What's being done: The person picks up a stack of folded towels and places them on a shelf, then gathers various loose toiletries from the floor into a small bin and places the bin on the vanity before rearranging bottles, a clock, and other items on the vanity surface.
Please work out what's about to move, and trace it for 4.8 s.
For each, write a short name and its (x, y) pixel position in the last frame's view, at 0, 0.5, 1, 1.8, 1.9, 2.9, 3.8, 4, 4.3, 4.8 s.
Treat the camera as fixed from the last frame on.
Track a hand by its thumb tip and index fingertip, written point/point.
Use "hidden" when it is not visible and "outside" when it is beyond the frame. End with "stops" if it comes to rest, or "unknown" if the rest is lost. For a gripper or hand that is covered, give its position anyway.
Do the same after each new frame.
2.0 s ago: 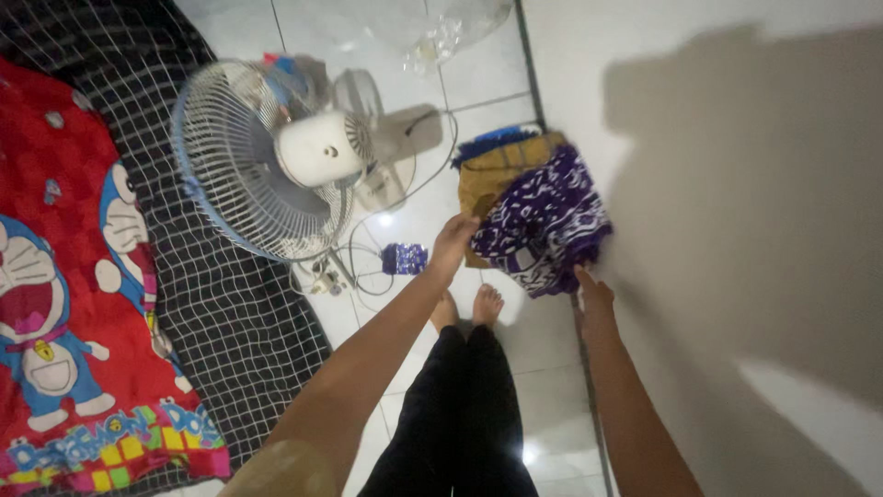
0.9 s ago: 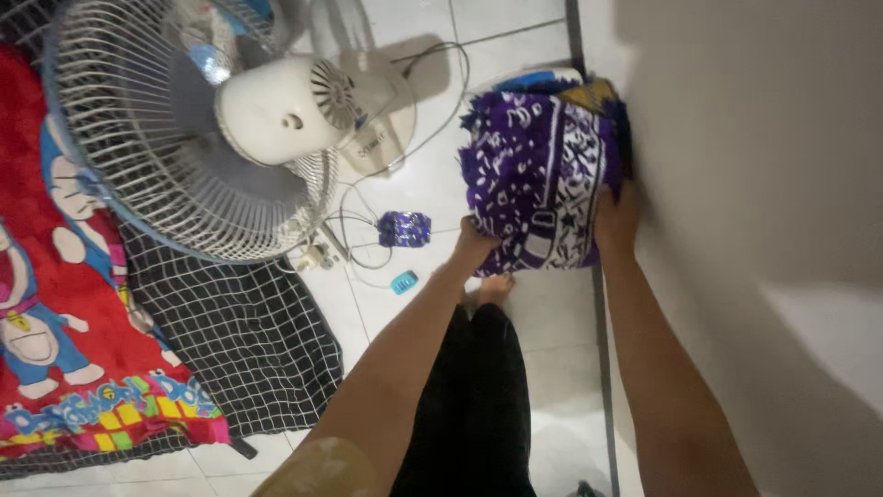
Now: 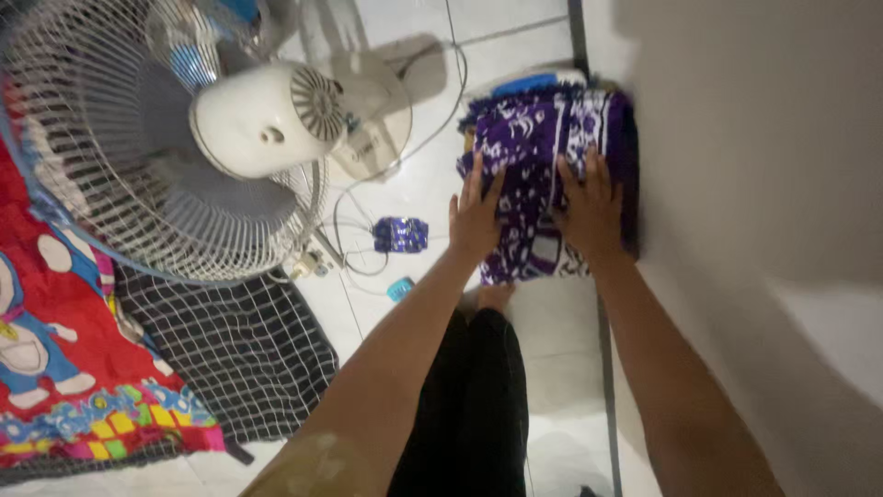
stack of folded towels with purple patterned top: (549, 179) (554, 212) (562, 201) (534, 381) (536, 466) hidden hidden hidden hidden hidden
left hand: (499, 217)/(504, 163) (510, 308)/(476, 286) (511, 266)/(530, 262) (445, 352)/(468, 344) (427, 393)/(446, 368) unknown
right hand: (549, 210)/(561, 154) (553, 181)/(568, 98) (575, 180)/(594, 98) (605, 357)/(601, 336) (627, 424)/(617, 388) unknown

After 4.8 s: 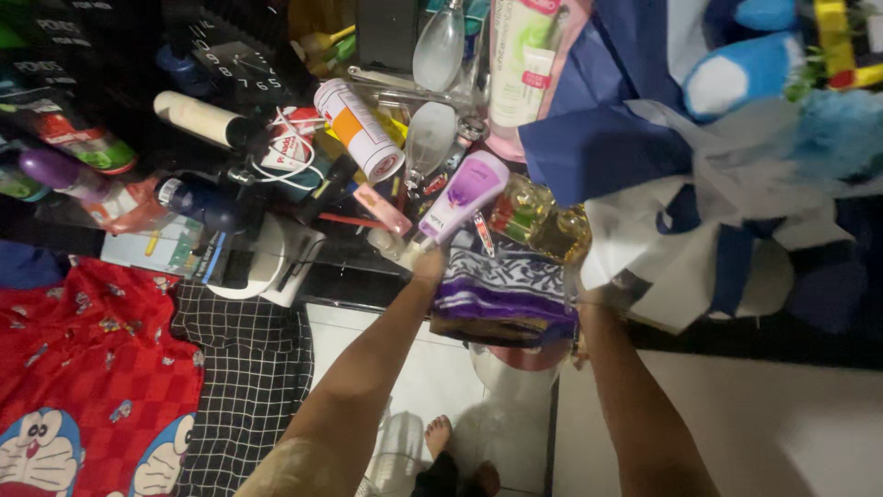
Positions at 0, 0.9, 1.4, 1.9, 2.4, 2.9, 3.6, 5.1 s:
stack of folded towels with purple patterned top: (505, 290) (523, 298) (487, 292) (487, 292) hidden hidden hidden hidden
left hand: (447, 245)/(438, 233) (477, 279)/(466, 250) (316, 388)/(322, 363) outside outside outside outside outside
right hand: (600, 229)/(617, 209) (511, 307)/(540, 267) (502, 331)/(503, 296) (212, 461)/(211, 429) outside outside outside outside

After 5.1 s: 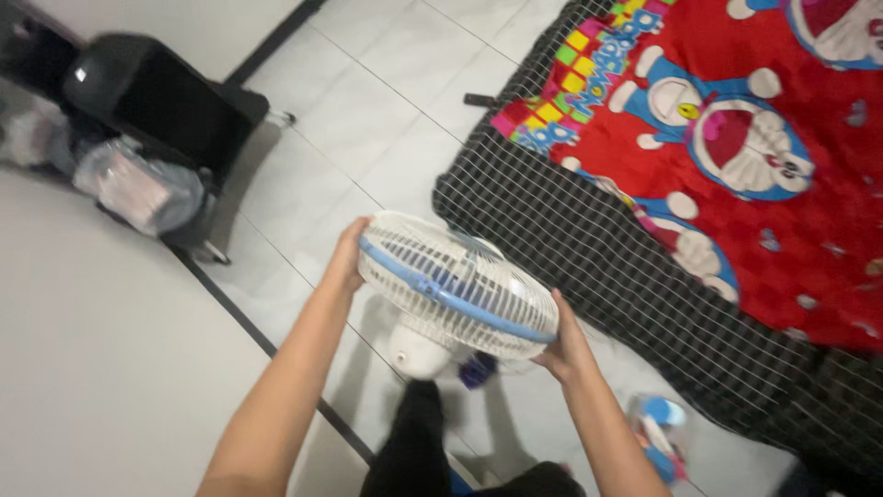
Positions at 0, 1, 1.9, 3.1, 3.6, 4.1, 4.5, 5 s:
white and blue electric fan: (453, 294) (409, 278) (413, 218) stops
purple sachet pack: (477, 369) (477, 369) (477, 369) (558, 370) (602, 446) outside outside (768, 463)
left hand: (366, 225)/(384, 227) (380, 204)/(393, 209) (491, 265)/(496, 252) (551, 362)/(559, 364) (604, 435)/(616, 438) outside outside (765, 423)/(776, 419)
right hand: (556, 295)/(524, 297) (506, 268)/(485, 270) (575, 364)/(554, 358) (557, 413)/(550, 399) (602, 475)/(586, 450) outside outside (803, 494)/(802, 487)

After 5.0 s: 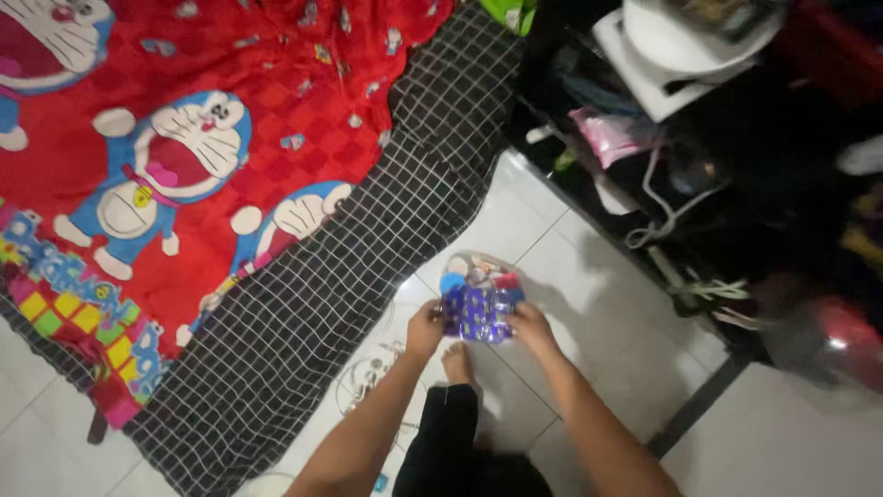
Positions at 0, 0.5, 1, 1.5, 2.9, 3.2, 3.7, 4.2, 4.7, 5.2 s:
purple sachet pack: (479, 313) (473, 245) (473, 245) (473, 245) (473, 245) (473, 245) (473, 245) (473, 245) (473, 245) (460, 270)
clear plastic bin of toiletries: (480, 276) (480, 276) (448, 333) (451, 309) (640, 212) (656, 201) (705, 182) (742, 215) stops
left hand: (444, 305)/(443, 293) (421, 290)/(418, 275) (427, 281)/(411, 283) (419, 271)/(415, 272) (624, 154)/(631, 140) (628, 152)/(635, 136) (649, 133)/(655, 121) (436, 197)/(441, 194) (428, 255)/(429, 250) (440, 279)/(446, 272)
right hand: (501, 304)/(498, 298) (510, 299)/(516, 294) (486, 333)/(490, 332) (496, 319)/(499, 321) (752, 253)/(743, 246) (773, 229)/(760, 224) (817, 249)/(823, 226) (598, 255)/(598, 247) (493, 261)/(503, 251) (468, 281)/(482, 272)

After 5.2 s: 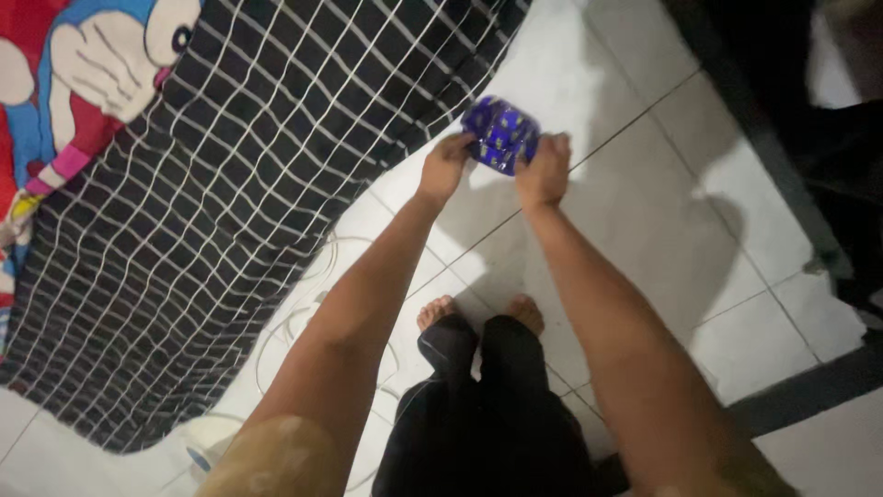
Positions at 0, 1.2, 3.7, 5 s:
purple sachet pack: (499, 134) outside hidden hidden
left hand: (462, 153)/(472, 137) outside unknown
right hand: (516, 153)/(543, 134) outside unknown

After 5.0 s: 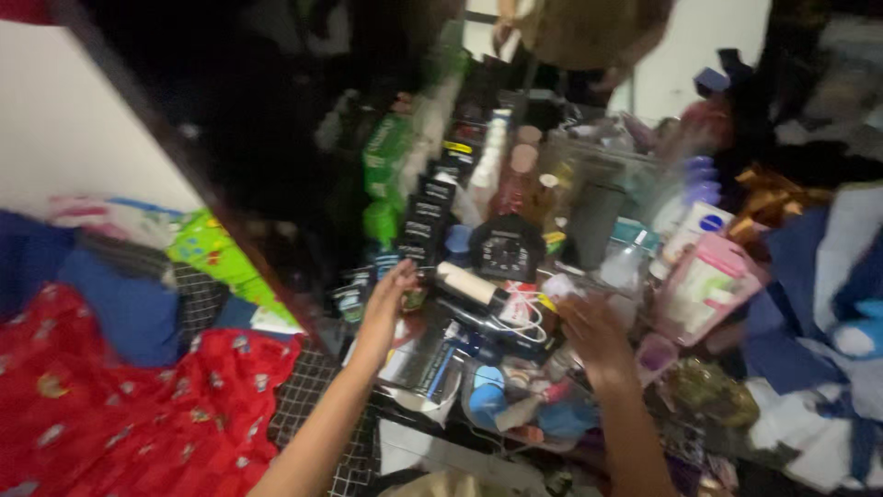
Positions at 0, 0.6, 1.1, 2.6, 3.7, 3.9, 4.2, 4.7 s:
black octagonal clock: (506, 250) (506, 250) (533, 230) hidden (622, 236) stops
left hand: (400, 280)/(408, 263) (421, 265)/(429, 249) (446, 262)/(456, 248) (461, 245)/(461, 226) (457, 217)/(453, 201) (453, 213)/(454, 198) (452, 219)/(453, 204) (445, 217)/(447, 202)
right hand: (595, 318)/(585, 293) (538, 248)/(564, 210) (546, 232)/(562, 200) (534, 205)/(542, 187) (467, 191)/(460, 169) (466, 189)/(466, 173) (460, 201)/(455, 182) (477, 192)/(472, 171)

